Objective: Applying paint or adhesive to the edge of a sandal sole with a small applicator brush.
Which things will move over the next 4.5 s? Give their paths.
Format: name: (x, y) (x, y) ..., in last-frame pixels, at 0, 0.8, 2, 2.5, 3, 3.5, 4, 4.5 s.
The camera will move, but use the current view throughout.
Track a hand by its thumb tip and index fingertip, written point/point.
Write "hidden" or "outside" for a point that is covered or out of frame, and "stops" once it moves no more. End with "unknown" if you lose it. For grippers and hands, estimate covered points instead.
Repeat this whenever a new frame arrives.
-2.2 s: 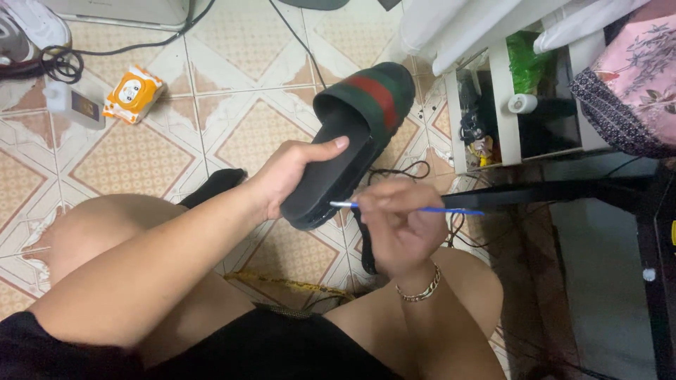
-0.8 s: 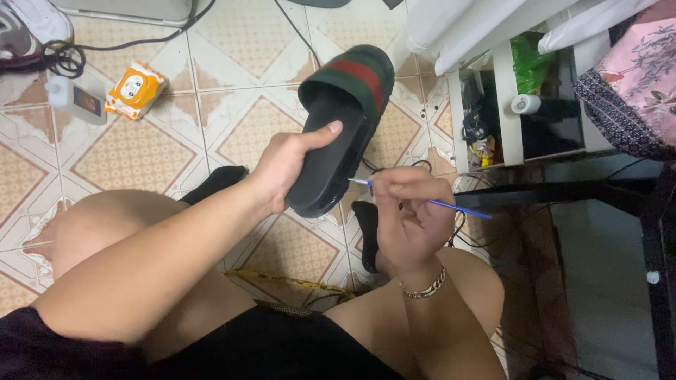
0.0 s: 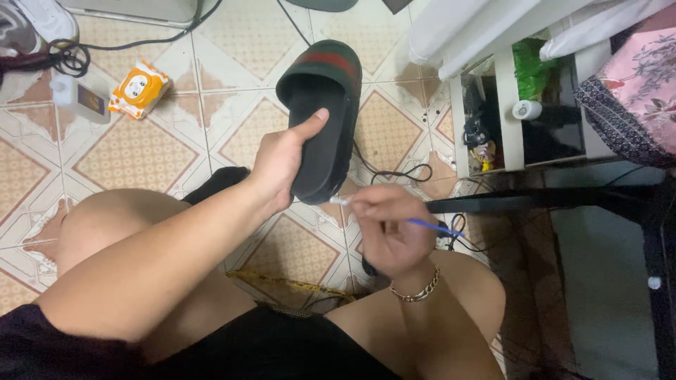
small blue-handled paintbrush: (395, 216) (409, 198) (409, 195) (403, 205) (397, 214) (409, 203) (399, 220) (433, 204)
left hand: (323, 112)/(336, 132) (325, 114)/(339, 135) (329, 116)/(338, 138) (327, 114)/(338, 137) (323, 114)/(337, 135) (321, 112)/(338, 134) (324, 113)/(340, 134) (330, 115)/(345, 143)
right hand: (356, 205)/(375, 206) (376, 182)/(395, 184) (375, 179)/(394, 182) (362, 200)/(379, 201) (365, 202)/(381, 201) (373, 191)/(393, 193) (360, 206)/(381, 207) (401, 190)/(425, 195)

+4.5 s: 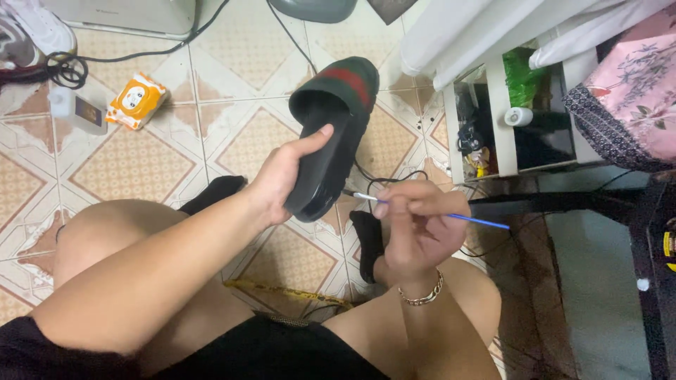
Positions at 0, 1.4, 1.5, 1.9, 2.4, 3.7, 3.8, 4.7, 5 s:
black slide sandal with green and red strap: (333, 137) (358, 148) (357, 148) (360, 150) (359, 151) (341, 155) (340, 156) (365, 142) (364, 139)
small blue-handled paintbrush: (427, 210) (438, 208) (435, 217) (426, 225) (435, 216) outside outside (463, 224) (429, 240)
left hand: (326, 125)/(340, 152) (347, 147)/(352, 178) (346, 147)/(353, 178) (348, 150)/(352, 179) (349, 150)/(353, 180) (332, 153)/(328, 178) (332, 153)/(328, 178) (353, 143)/(358, 170) (351, 142)/(356, 168)
right hand: (396, 196)/(418, 202) (396, 189)/(419, 192) (403, 185)/(426, 193) (385, 198)/(410, 207) (401, 186)/(424, 198) outside outside (430, 193)/(460, 208) (390, 206)/(416, 208)

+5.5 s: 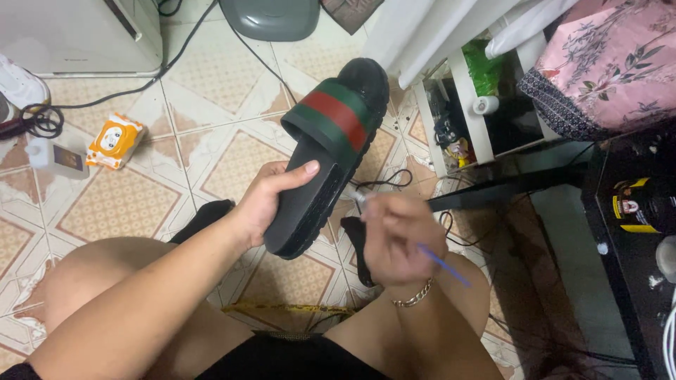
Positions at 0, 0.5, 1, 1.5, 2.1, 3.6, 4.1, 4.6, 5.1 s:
small blue-handled paintbrush: (410, 237) (400, 243) (414, 229) (414, 223) (407, 231) (404, 225) (406, 224) (403, 223) (418, 230)
right hand: (364, 228)/(383, 225) (367, 211)/(389, 216) (379, 198)/(403, 209) (376, 197)/(402, 206) (370, 202)/(391, 212) (369, 198)/(393, 206) (376, 199)/(402, 207) (370, 197)/(392, 203) (382, 200)/(403, 207)

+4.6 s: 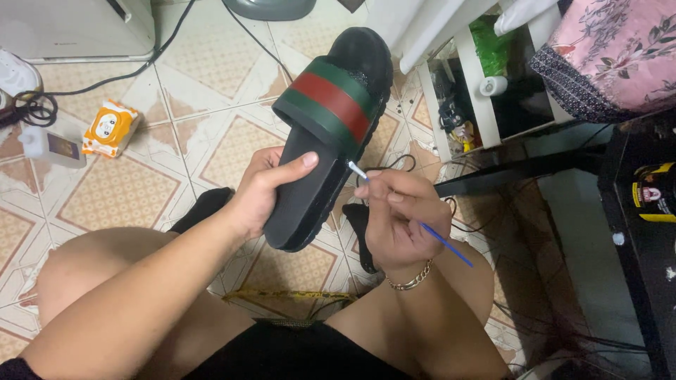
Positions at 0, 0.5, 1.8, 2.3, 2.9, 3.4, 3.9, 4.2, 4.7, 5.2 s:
black slide sandal with green and red strap: (327, 138) (328, 136) (327, 131) (322, 126) (313, 123) (318, 127) (323, 129) stops
small blue-handled paintbrush: (410, 212) (426, 219) (422, 214) (407, 223) (411, 206) (416, 200) (428, 194) (429, 194) (433, 192) (436, 192)
left hand: (312, 156)/(324, 172) (312, 156)/(323, 171) (314, 152)/(322, 165) (310, 147)/(320, 159) (304, 144)/(314, 155) (308, 149)/(318, 160) (313, 156)/(319, 161) (314, 158)/(318, 162) stops
right hand: (375, 184)/(397, 191) (387, 187)/(410, 195) (389, 188)/(414, 196) (370, 195)/(389, 197) (376, 186)/(401, 191) (380, 178)/(404, 185) (395, 175)/(418, 182) (397, 172)/(420, 179) (401, 170)/(423, 177) (404, 169)/(427, 176)

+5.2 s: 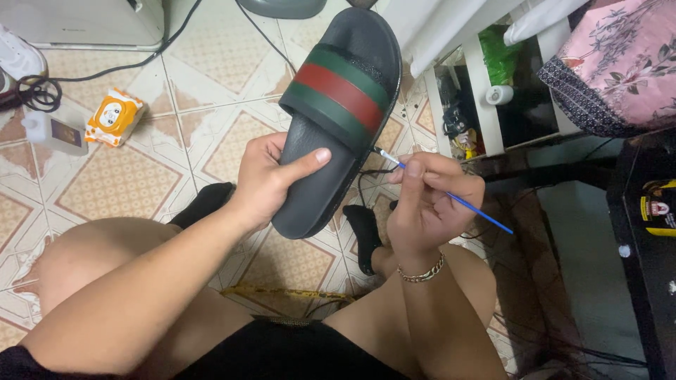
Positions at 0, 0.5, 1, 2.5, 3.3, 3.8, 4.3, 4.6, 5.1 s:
black slide sandal with green and red strap: (336, 123) (337, 124) (339, 125) (346, 129) (340, 134) (338, 137) (334, 137) (335, 137) (333, 129)
small blue-handled paintbrush: (444, 191) (446, 191) (450, 188) (468, 184) (485, 181) (469, 183) (432, 191) (431, 199) (425, 213)
left hand: (322, 154)/(327, 156) (325, 155)/(327, 156) (326, 158)/(329, 156) (332, 166)/(333, 159) (323, 154)/(328, 167) (325, 148)/(333, 166) (320, 142)/(331, 168) stops
right hand: (412, 166)/(435, 175) (417, 166)/(439, 174) (420, 163)/(440, 172) (443, 154)/(464, 165) (470, 155)/(487, 166) (448, 162)/(471, 170) (398, 171)/(422, 177) (400, 176)/(425, 185) (392, 184)/(418, 193)

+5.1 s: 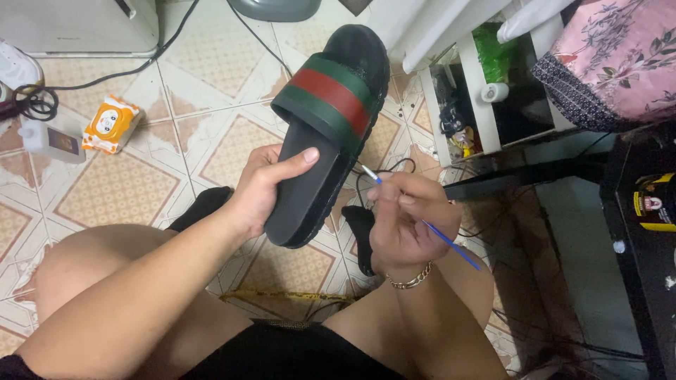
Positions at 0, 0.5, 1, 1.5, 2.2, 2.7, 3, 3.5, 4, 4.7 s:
black slide sandal with green and red strap: (326, 135) (325, 132) (325, 129) (325, 129) (320, 127) (312, 130) (314, 135) (315, 140) (322, 147) (323, 151)
small blue-handled paintbrush: (418, 215) (415, 216) (415, 218) (417, 222) (408, 226) (395, 219) (402, 200) (394, 219) stops
left hand: (313, 152)/(322, 167) (311, 151)/(322, 166) (313, 154)/(322, 165) (314, 156)/(323, 164) (311, 151)/(319, 161) (303, 140)/(314, 159) (301, 137)/(321, 163) (305, 140)/(322, 169) (312, 146)/(325, 173) (313, 151)/(325, 177)
right hand: (386, 187)/(411, 196) (383, 187)/(407, 196) (384, 184)/(407, 196) (383, 187)/(404, 200) (371, 195)/(391, 202) (359, 198)/(379, 200) (364, 187)/(391, 190) (361, 197)/(379, 197) (341, 214)/(366, 214) (342, 210)/(362, 210)

